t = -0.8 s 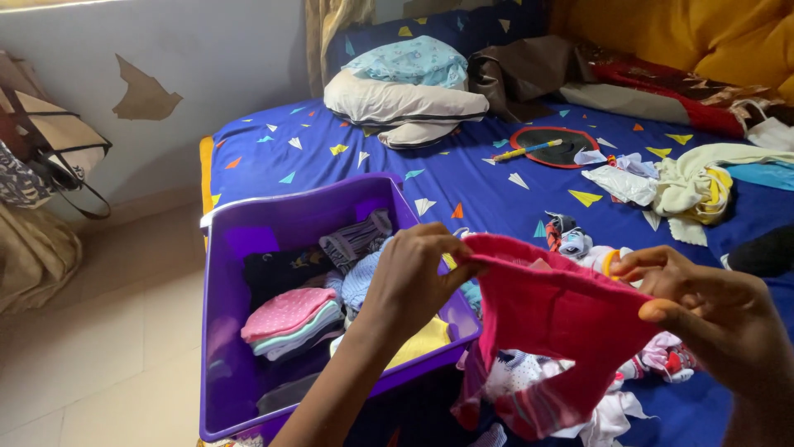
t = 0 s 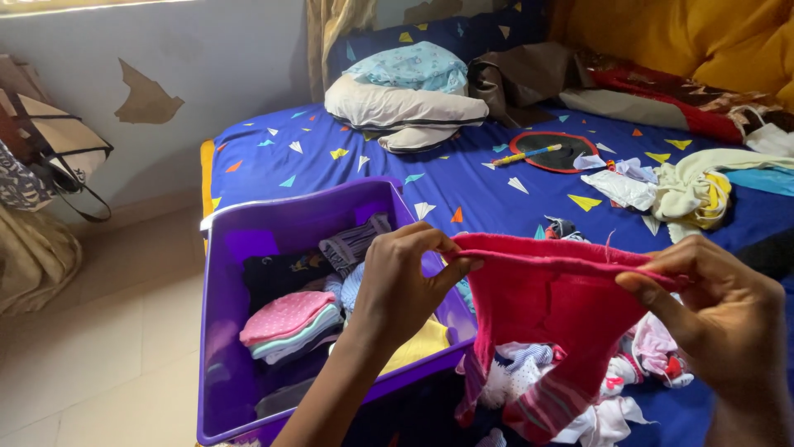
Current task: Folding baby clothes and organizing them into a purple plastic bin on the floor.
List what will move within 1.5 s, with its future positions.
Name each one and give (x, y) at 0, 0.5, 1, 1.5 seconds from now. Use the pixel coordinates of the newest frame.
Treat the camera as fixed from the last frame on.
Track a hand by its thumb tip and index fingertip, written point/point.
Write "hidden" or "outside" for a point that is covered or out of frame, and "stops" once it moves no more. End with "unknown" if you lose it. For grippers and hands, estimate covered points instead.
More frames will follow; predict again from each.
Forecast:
red baby tights with striped feet: (552, 308) (557, 289) (562, 295) (545, 288)
left hand: (476, 262)/(452, 254) (480, 269)/(473, 237) (479, 323)/(541, 280) (509, 278)/(524, 225)
right hand: (624, 285)/(637, 283) (620, 245)/(637, 228) (599, 252)/(608, 234) (584, 266)/(595, 231)

